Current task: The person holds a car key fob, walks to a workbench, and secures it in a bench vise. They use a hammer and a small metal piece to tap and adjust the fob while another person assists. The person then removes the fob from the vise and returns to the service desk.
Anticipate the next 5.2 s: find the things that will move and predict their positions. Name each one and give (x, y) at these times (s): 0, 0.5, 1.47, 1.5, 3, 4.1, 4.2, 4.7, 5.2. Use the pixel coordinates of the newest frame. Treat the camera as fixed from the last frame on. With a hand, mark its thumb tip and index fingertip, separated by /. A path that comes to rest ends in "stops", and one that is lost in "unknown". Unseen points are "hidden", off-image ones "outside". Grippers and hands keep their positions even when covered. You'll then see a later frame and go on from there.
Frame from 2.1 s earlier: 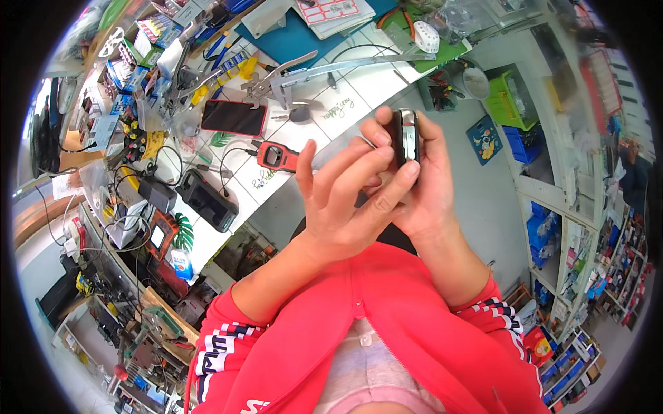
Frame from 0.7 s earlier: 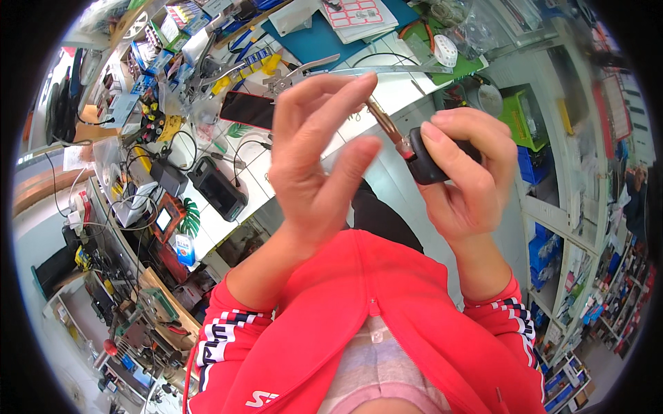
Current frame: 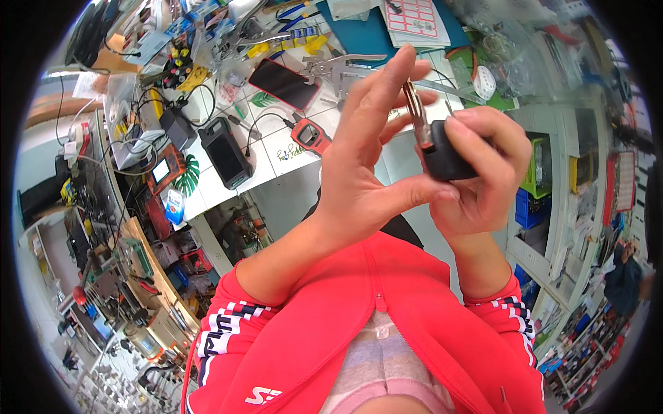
black flip key fob with chrome trim: (448, 151) (439, 121) (395, 177) (392, 176) (389, 187) (430, 182) (416, 188) (372, 209) (437, 205)
left hand: (452, 199)/(400, 48) (428, 157)/(421, 101) (382, 174)/(388, 144) (380, 174)/(387, 145) (382, 165)/(377, 142) (416, 204)/(421, 177) (410, 208)/(415, 181) (362, 169)/(360, 163) (403, 213)/(407, 191)
right hand: (418, 145)/(441, 117) (464, 88)/(423, 83) (405, 158)/(385, 167) (402, 159)/(382, 167) (403, 164)/(380, 170) (445, 158)/(426, 159) (431, 167)/(410, 169) (382, 196)/(366, 205) (453, 189)/(441, 186)

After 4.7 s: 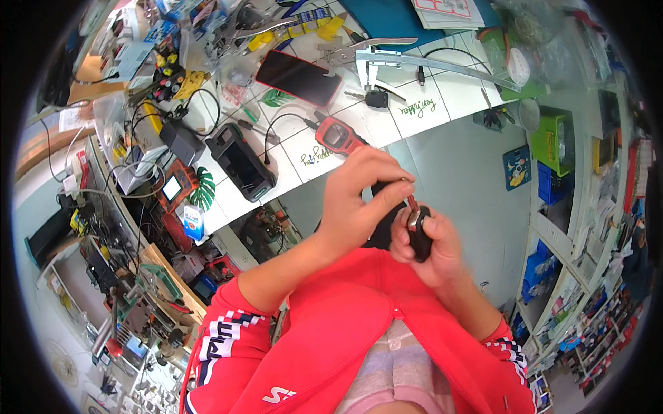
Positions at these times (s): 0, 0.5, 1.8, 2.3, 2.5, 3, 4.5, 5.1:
black flip key fob with chrome trim: (418, 233) (490, 209) (615, 260) (613, 297) (621, 307) (615, 273) (617, 252) (617, 252)
black-headed car key: (376, 99) (376, 99) (620, 239) (615, 293) (622, 303) (617, 268) (620, 246) (620, 246)
left hand: (406, 188)/(403, 181) (442, 219)/(445, 194) (620, 227)/(617, 223) (615, 282)/(613, 282) (614, 277)/(617, 275) (589, 270)/(594, 270) (586, 292)/(591, 290) (582, 303)/(585, 300)
right hand: (428, 216)/(409, 224) (491, 189)/(480, 188) (607, 252)/(607, 244) (610, 288)/(610, 281) (617, 299)/(617, 295) (614, 263)/(614, 260) (585, 305)/(586, 304) (582, 313)/(583, 305)

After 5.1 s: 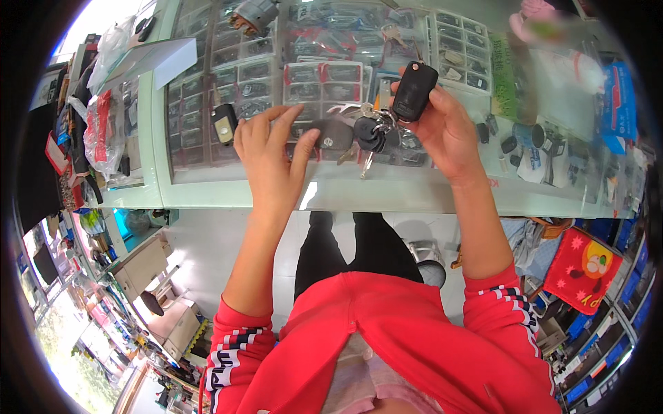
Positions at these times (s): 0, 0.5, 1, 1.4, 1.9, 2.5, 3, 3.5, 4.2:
black flip key fob with bunch of keys: (413, 91) (399, 125) (246, 270) (302, 297) (327, 358) (333, 360) (331, 348) (324, 354) (278, 371)
left hand: (315, 134)/(301, 109) (326, 121)/(331, 89) (224, 293)/(196, 288) (294, 313)/(279, 305) (324, 365)/(342, 367) (331, 370)/(338, 365) (329, 357)/(336, 353) (318, 359)/(323, 359) (272, 374)/(276, 374)
right hand: (434, 88)/(405, 69) (420, 113)/(363, 108) (236, 296)/(222, 270) (289, 320)/(296, 294) (328, 375)/(352, 368) (310, 383)/(316, 378) (322, 368)/(330, 366) (297, 380)/(303, 380) (229, 383)/(231, 382)

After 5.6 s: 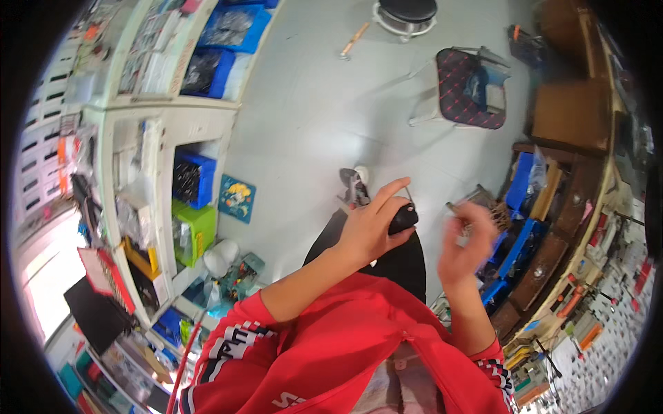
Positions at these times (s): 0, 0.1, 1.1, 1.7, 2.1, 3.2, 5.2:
black flip key fob with bunch of keys: (402, 218) (403, 210) (399, 13) (398, 35) (424, 237) (473, 374) (505, 361)
left hand: (409, 231)/(409, 206) (410, 216)/(408, 192) (407, 25)/(399, 8) (389, 53)/(412, 32) (413, 235)/(441, 246) (468, 375)/(479, 374) (500, 364)/(509, 360)
right hand: (450, 217)/(460, 201) (432, 205)/(436, 190) (408, 14)/(410, 6) (412, 37)/(420, 36) (367, 323)/(379, 326) outside outside

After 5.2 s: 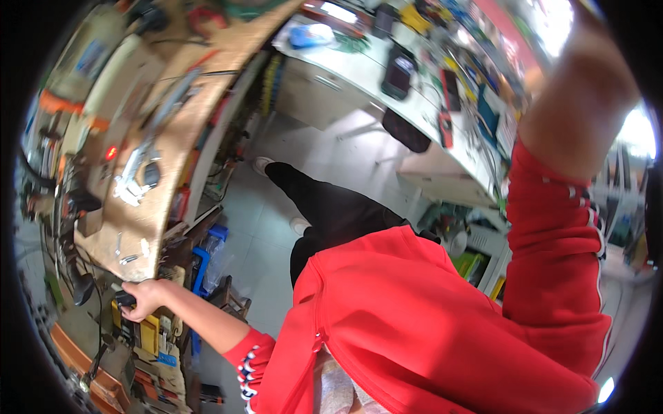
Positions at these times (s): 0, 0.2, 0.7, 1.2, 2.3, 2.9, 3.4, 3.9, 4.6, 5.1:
black flip key fob with bunch of keys: (125, 300) (122, 312) (226, 335) (363, 336) outside outside stops
left hand: (120, 281)/(121, 305) (117, 296)/(123, 318) (228, 315)/(214, 333) (364, 329)/(354, 343) outside outside stops
right hand: outside (555, 139)/(543, 125) (436, 125)/(438, 118) (417, 75)/(417, 79) outside/(286, 413) outside stops

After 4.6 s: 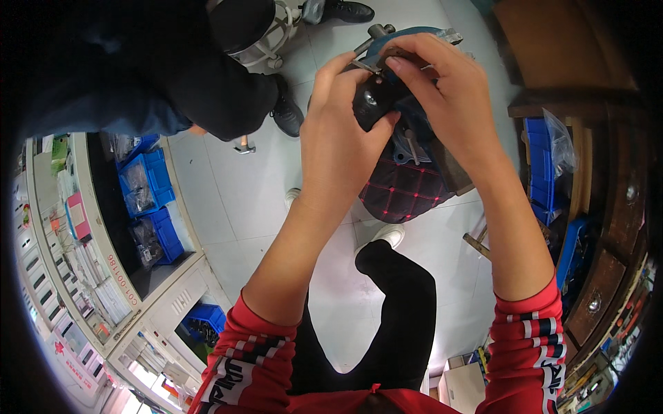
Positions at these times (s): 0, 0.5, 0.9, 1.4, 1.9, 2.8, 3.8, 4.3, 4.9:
black flip key fob with bunch of keys: (375, 99) (374, 95) (355, 96) (357, 86) (353, 78) (356, 76) (343, 127) (299, 121) (355, 83)
small flat metal pin punch: (394, 58) (386, 59) (383, 52) (376, 49) (373, 43) (379, 40) (397, 17) (398, 18) (391, 25)
left hand: (390, 116)/(369, 79) (392, 109)/(361, 65) (371, 117)/(366, 58) (376, 106)/(364, 52) (374, 101)/(356, 45) (371, 99)/(360, 39) (360, 126)/(353, 81) (249, 113)/(330, 60) (372, 101)/(361, 46)
right hand: (394, 62)/(393, 49) (389, 62)/(388, 50) (392, 54)/(390, 44) (382, 50)/(382, 37) (379, 53)/(386, 43) (380, 53)/(391, 46) (391, 33)/(396, 38) (390, 30)/(404, 39) (385, 41)/(398, 42)

